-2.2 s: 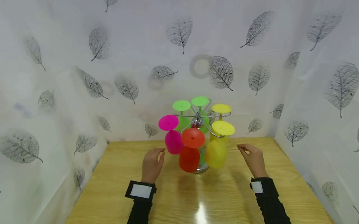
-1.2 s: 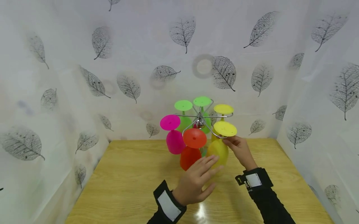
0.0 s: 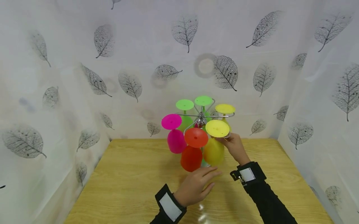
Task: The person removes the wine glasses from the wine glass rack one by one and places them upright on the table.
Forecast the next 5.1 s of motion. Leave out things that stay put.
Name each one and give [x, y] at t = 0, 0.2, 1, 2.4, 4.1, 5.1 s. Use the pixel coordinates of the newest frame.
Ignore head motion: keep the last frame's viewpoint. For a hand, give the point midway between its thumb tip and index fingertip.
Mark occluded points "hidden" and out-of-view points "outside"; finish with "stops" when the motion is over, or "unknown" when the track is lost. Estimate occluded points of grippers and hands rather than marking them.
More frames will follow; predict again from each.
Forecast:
yellow plastic wine glass: [214, 147] [213, 144] [220, 140] [231, 177] [219, 178] [241, 158]
right hand: [215, 136] [214, 133] [220, 130] [234, 161] [224, 167] [244, 151]

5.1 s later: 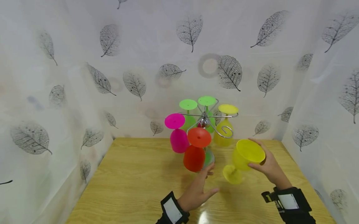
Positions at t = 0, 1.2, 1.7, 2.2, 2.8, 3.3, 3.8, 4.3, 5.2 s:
yellow plastic wine glass: [245, 159] [254, 147] stops
red plastic wine glass: [196, 153] [196, 153] [196, 153] [196, 153] [196, 153] [195, 153] [194, 153] [191, 153] [189, 148]
left hand: [218, 177] [218, 182] [219, 184] [218, 186] [216, 187] [215, 186] [214, 176] [213, 172] [211, 174]
right hand: [248, 152] [257, 140] [265, 138] [262, 144] [210, 149] [199, 146] [198, 145] [195, 143] [192, 138]

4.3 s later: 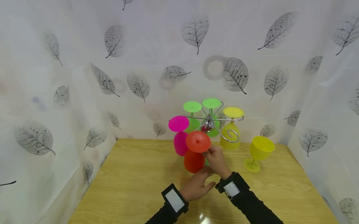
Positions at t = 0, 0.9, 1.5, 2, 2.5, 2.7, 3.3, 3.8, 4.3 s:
red plastic wine glass: [195, 156] [193, 151] [203, 149] [209, 150] [212, 154] [212, 157] [214, 171] [211, 179] [214, 192]
left hand: [217, 177] [215, 178] [217, 180] [217, 181] [213, 180] [210, 178] [210, 163] [212, 168] [200, 158]
right hand: [199, 146] [196, 141] [206, 138] [210, 138] [212, 142] [214, 146] [216, 162] [210, 167] [210, 171]

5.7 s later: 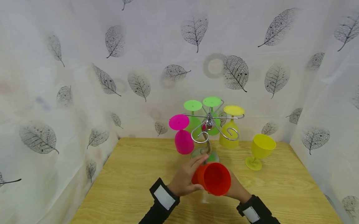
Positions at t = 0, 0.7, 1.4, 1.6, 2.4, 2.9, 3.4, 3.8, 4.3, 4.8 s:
red plastic wine glass: [213, 178] [209, 175] [182, 169] [174, 166] [162, 153] [157, 149] [155, 148] stops
left hand: [207, 170] [209, 173] [184, 164] [177, 161] [161, 147] [157, 144] [154, 142] [153, 142] [153, 147] [187, 161]

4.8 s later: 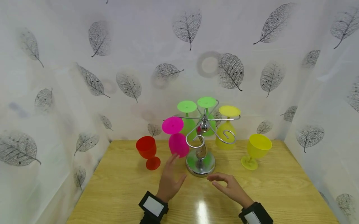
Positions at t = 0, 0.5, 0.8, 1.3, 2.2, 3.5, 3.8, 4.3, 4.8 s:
yellow plastic wine glass: [227, 130] [227, 130] [227, 130] [226, 130] [231, 134] [215, 131] [217, 130] [220, 128] [221, 127]
left hand: [182, 165] [203, 182] [203, 185] [202, 188] [201, 190] [199, 191] stops
right hand: [210, 180] [224, 157] [235, 131] [227, 119] [234, 122] [214, 121] [217, 120] [222, 120] [224, 118]

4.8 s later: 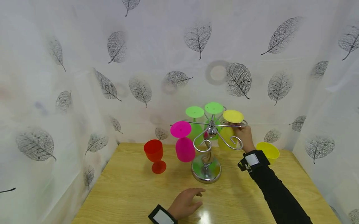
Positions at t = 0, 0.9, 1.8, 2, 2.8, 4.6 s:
yellow plastic wine glass: [228, 133] [241, 137] [242, 157] [243, 160] [219, 186] [214, 198]
left hand: [204, 198] [205, 199] [205, 198] [206, 196] [218, 184] [193, 169]
right hand: [231, 124] [243, 126] [245, 147] [246, 151] [219, 176] unknown

